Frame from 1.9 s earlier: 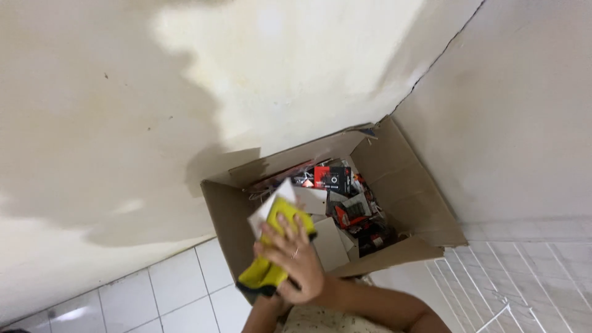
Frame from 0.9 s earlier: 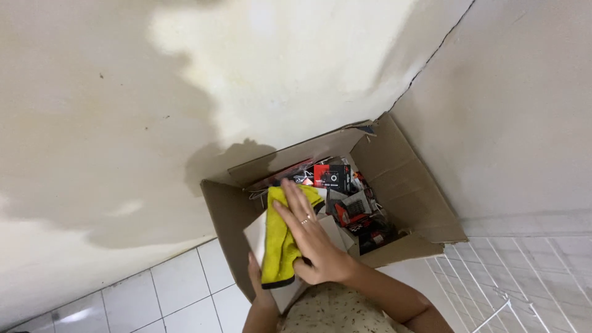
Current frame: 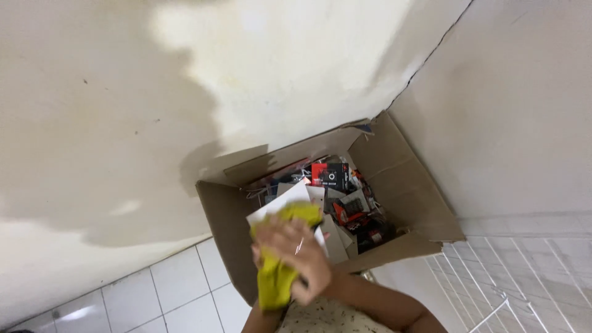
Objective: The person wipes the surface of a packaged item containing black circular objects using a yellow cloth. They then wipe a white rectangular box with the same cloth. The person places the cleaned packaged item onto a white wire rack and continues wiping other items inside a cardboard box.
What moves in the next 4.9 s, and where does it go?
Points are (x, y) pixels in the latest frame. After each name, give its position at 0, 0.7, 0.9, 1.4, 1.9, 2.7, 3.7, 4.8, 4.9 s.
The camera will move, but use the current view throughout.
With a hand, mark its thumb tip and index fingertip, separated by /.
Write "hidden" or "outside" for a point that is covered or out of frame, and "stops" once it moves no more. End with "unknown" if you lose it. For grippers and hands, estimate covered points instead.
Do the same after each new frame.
yellow cloth with black trim: (279, 254) (282, 268) (278, 269) (279, 263) (315, 240) (304, 242) (307, 249) (301, 234) (305, 233)
orange and black pack of round black seals: (287, 227) (246, 226) (258, 220) (264, 231) (272, 225) (276, 237) (278, 233) (295, 245) (298, 250)
left hand: (254, 248)/(276, 225) (206, 240)/(243, 189) (230, 229)/(268, 199) (239, 221)/(267, 203) (269, 235)/(260, 208) (252, 246)/(270, 193) (239, 225)/(276, 183) (278, 231)/(301, 213) (282, 234)/(302, 217)
right hand: (278, 262)/(263, 234) (278, 269)/(267, 251) (278, 269)/(256, 251) (280, 284)/(265, 234) (317, 229)/(315, 217) (290, 237)/(291, 218) (291, 252)/(299, 236) (290, 222)/(298, 209) (289, 220)/(299, 207)

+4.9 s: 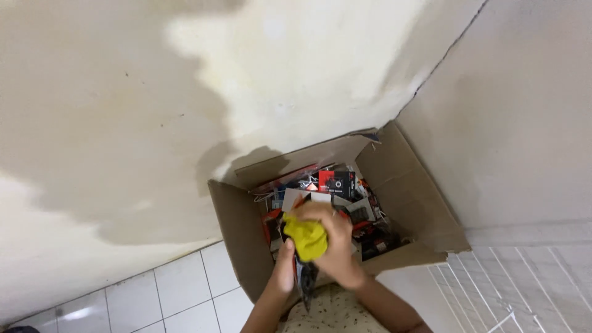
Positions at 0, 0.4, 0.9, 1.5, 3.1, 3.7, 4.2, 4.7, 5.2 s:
yellow cloth with black trim: (306, 237) (303, 245) (294, 266) (313, 245) (309, 200) stops
orange and black pack of round black seals: (301, 257) (275, 232) (289, 220) (275, 230) (412, 327) outside outside outside outside
left hand: (284, 241)/(304, 224) (255, 235)/(271, 184) (258, 226)/(285, 184) (230, 225)/(269, 178) unknown
right hand: (291, 225)/(301, 212) (292, 238)/(301, 226) (276, 260)/(290, 257) (298, 247)/(308, 236) outside outside outside outside outside

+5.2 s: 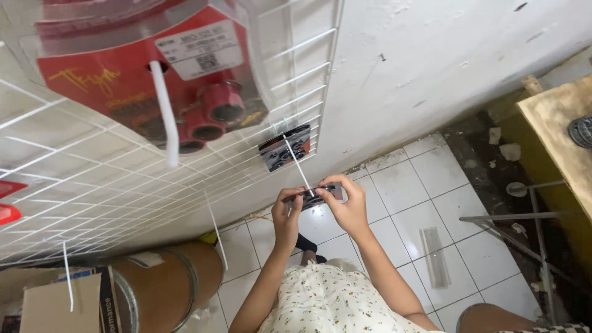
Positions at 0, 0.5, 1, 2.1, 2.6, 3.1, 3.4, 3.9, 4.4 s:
yellow cloth with black trim: (111, 295) (111, 295) (111, 295) (111, 295) (111, 295) (111, 295) (146, 328) outside outside
orange and black pack of round black seals: (312, 197) (293, 156) (289, 156) hidden hidden hidden hidden hidden hidden
left hand: (301, 197)/(302, 193) (283, 158)/(272, 157) (290, 175)/(263, 161) outside outside outside outside outside outside
right hand: (319, 191)/(324, 184) (306, 146)/(313, 140) (304, 163)/(317, 141) outside outside outside outside outside outside

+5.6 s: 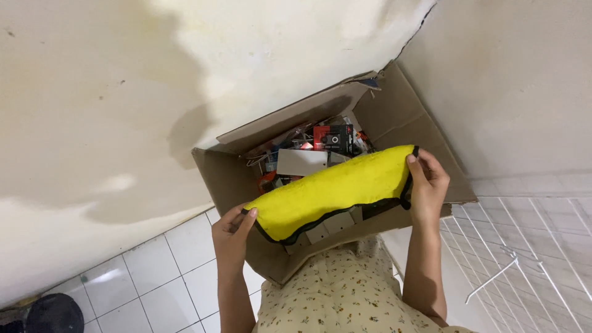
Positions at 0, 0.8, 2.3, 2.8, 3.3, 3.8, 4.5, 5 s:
yellow cloth with black trim: (331, 192) (304, 189) (306, 204) (313, 204) (313, 231) (311, 226) (306, 209) (306, 208)
left hand: (255, 212)/(253, 204) (304, 219)/(297, 200) (285, 220)/(282, 207) (271, 219)/(267, 209) (316, 245)/(312, 216) (296, 222)/(296, 213) (292, 221)/(280, 193) (285, 223)/(281, 203)
right hand: (411, 158)/(409, 151) (314, 213)/(314, 205) (314, 221)/(315, 201) (338, 208)/(339, 191) (320, 231)/(315, 220) (337, 220)/(335, 205) (335, 213)/(331, 179) (332, 209)/(325, 188)

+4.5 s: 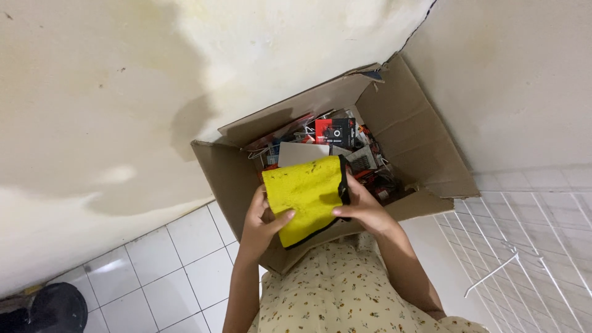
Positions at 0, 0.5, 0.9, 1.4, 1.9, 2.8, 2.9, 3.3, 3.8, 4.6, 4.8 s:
yellow cloth with black trim: (306, 199) (306, 199) (317, 212) (312, 191) (323, 190) (358, 190) stops
long white-backed card pack: (303, 154) (303, 154) (303, 154) (303, 154) (303, 154) (303, 154) (303, 154) (303, 154) (294, 144) hidden hidden
left hand: (293, 211)/(281, 184) (286, 213)/(282, 193) (283, 220)/(290, 215) (290, 214)/(298, 217) (294, 232)/(311, 228) (348, 142)/(347, 129) (352, 150)/(348, 132) (319, 144)/(328, 132) (294, 158)/(309, 137) (296, 131)/(309, 122) (308, 153)/(309, 147)
right hand: (336, 204)/(332, 169) (333, 200)/(327, 178) (337, 190)/(334, 194) (345, 195)/(309, 178) (328, 188)/(312, 162) (369, 192)/(351, 183) (369, 192)/(349, 183) (368, 191)/(349, 182) (371, 189)/(350, 178) stops

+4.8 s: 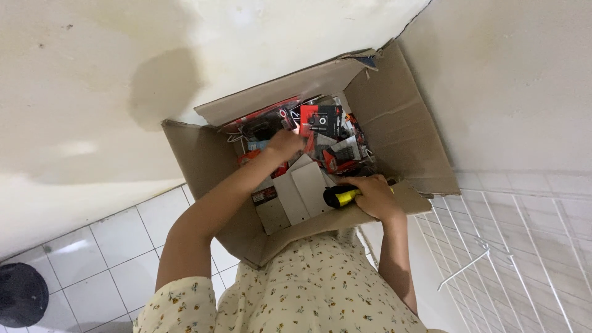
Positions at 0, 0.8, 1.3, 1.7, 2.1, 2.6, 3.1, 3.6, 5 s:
yellow cloth with black trim: (346, 196) (347, 194) (347, 194) (355, 175) (343, 163) (282, 246) (306, 211) (265, 252) (307, 116)
long white-backed card pack: hidden (303, 150) (302, 150) (301, 167) (301, 167) (301, 167) (301, 167) (301, 167) hidden
orange and grey pack of black springs with white back: hidden hidden (291, 131) (297, 141) (317, 214) (243, 225) (226, 203) (237, 202) hidden
left hand: (296, 153)/(297, 147) (290, 136)/(298, 121) (271, 121)/(285, 102) (285, 136)/(288, 108) (278, 241)/(280, 237) (243, 253)/(238, 207) (189, 212)/(215, 180) (204, 214)/(229, 188) unknown
right hand: (361, 199)/(338, 181) (362, 198)/(340, 179) (362, 197)/(341, 179) (350, 181)/(351, 164) (327, 214)/(332, 211) (284, 243)/(286, 225) (302, 213)/(311, 183) (269, 243)/(261, 225) (333, 189)/(324, 179)

